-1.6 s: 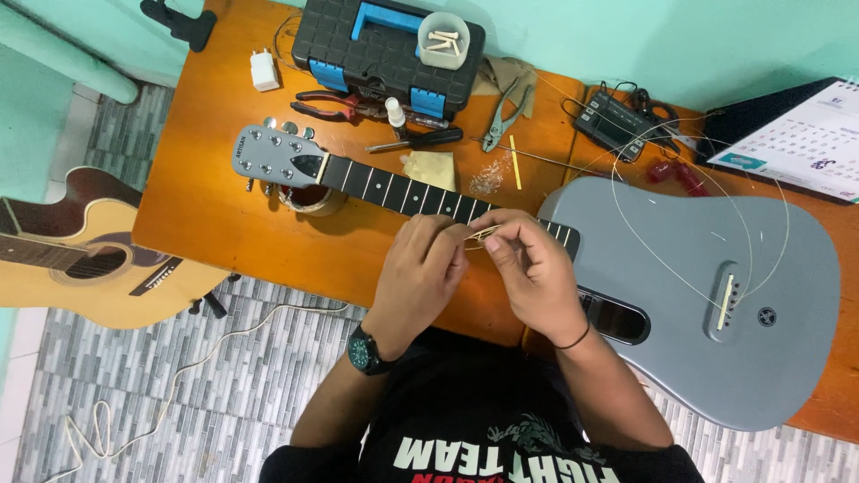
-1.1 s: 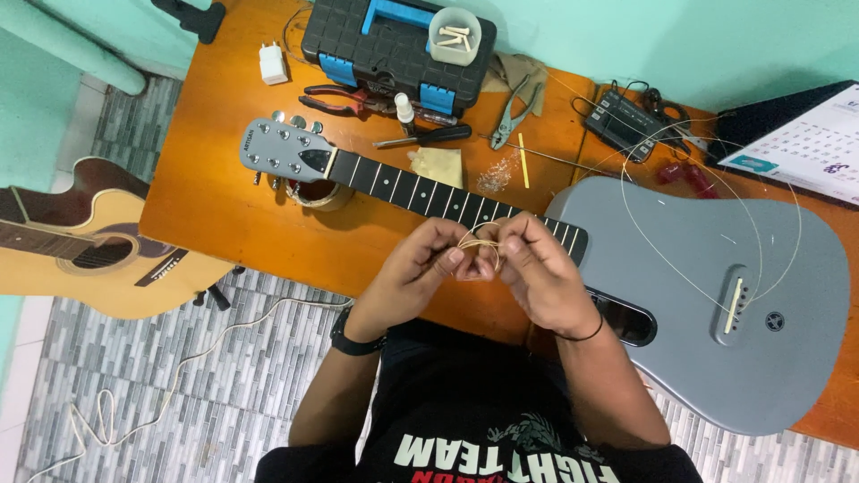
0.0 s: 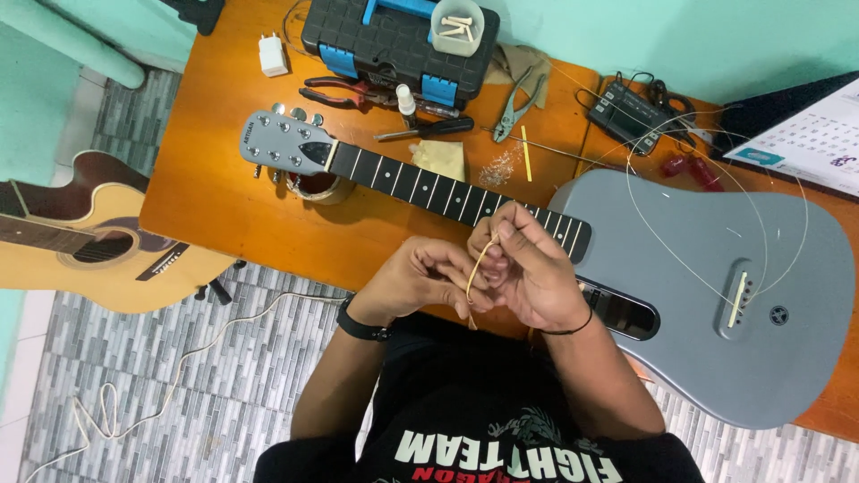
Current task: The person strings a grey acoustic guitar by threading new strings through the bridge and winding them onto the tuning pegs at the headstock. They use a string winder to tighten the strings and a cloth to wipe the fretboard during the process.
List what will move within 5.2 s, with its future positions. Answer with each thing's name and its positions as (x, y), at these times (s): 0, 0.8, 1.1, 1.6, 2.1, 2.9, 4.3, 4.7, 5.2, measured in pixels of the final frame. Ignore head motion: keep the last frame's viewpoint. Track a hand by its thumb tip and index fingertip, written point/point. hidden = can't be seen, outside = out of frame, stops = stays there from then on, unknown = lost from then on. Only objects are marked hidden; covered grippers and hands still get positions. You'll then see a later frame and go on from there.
coiled bronze guitar string: (476, 272) (451, 244) (434, 247) (282, 233) (170, 138) (226, 51) hidden (237, 68) (237, 68)
long bronze guitar string: (635, 209) (635, 209) (635, 209) (635, 209) hidden hidden (627, 212) (616, 212) (630, 210)
left hand: (471, 306)/(479, 281) (437, 232)/(430, 231) (416, 244)/(413, 217) (263, 215)/(261, 211) (136, 141)/(139, 131) (178, 144)/(194, 145) (790, 348)/(798, 348) (761, 313)/(765, 309) (807, 315)/(801, 314)
right hand: (505, 226)/(502, 237) (486, 233)/(478, 240) (455, 222)/(455, 212) (282, 215)/(286, 193) (184, 106)/(184, 103) (234, 30)/(231, 33) (758, 333)/(769, 333) (767, 316)/(771, 316) (795, 324)/(802, 318)

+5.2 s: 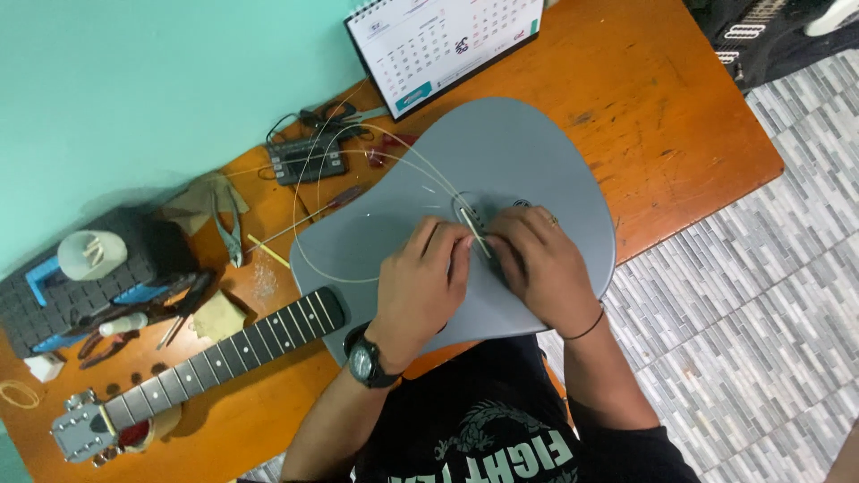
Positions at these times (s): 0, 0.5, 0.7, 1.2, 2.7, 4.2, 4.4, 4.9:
long bronze guitar string: (309, 266) (307, 267) (312, 278) (269, 357) outside outside outside outside
left hand: (471, 238)/(468, 240) (459, 258)/(459, 256) (459, 267)/(453, 256) (303, 363)/(318, 326) outside (155, 457)/(170, 446) (218, 435)/(230, 429) outside
right hand: (489, 237)/(487, 230) (487, 232)/(480, 235) (487, 227)/(476, 230) (364, 279)/(359, 279) (255, 348)/(222, 361) (220, 417)/(231, 415) (228, 389)/(216, 395) (228, 343)/(228, 337)

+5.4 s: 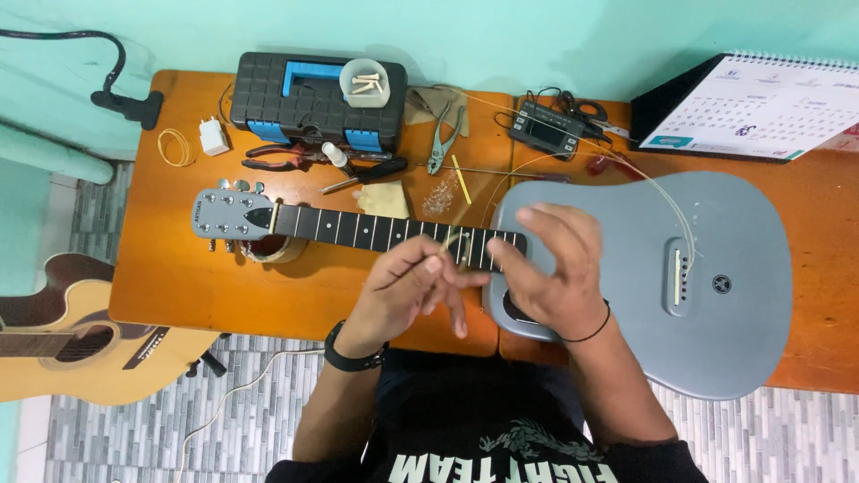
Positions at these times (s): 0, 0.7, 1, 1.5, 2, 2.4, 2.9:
long bronze guitar string: (451, 241) (412, 249) (433, 250) (457, 242) (469, 237) (462, 245) (454, 235)
left hand: (436, 262)/(457, 278) (388, 249)/(409, 265) (403, 255)/(421, 268) (424, 241)/(438, 250) (440, 236)/(459, 242) (430, 226)/(446, 227) (418, 234)/(438, 237)
right hand: (500, 240)/(486, 245) (475, 258)/(468, 261) (473, 262)/(455, 257) (481, 247)/(479, 235) (478, 250)/(480, 235) (485, 273)/(475, 267) (495, 242)/(493, 234)

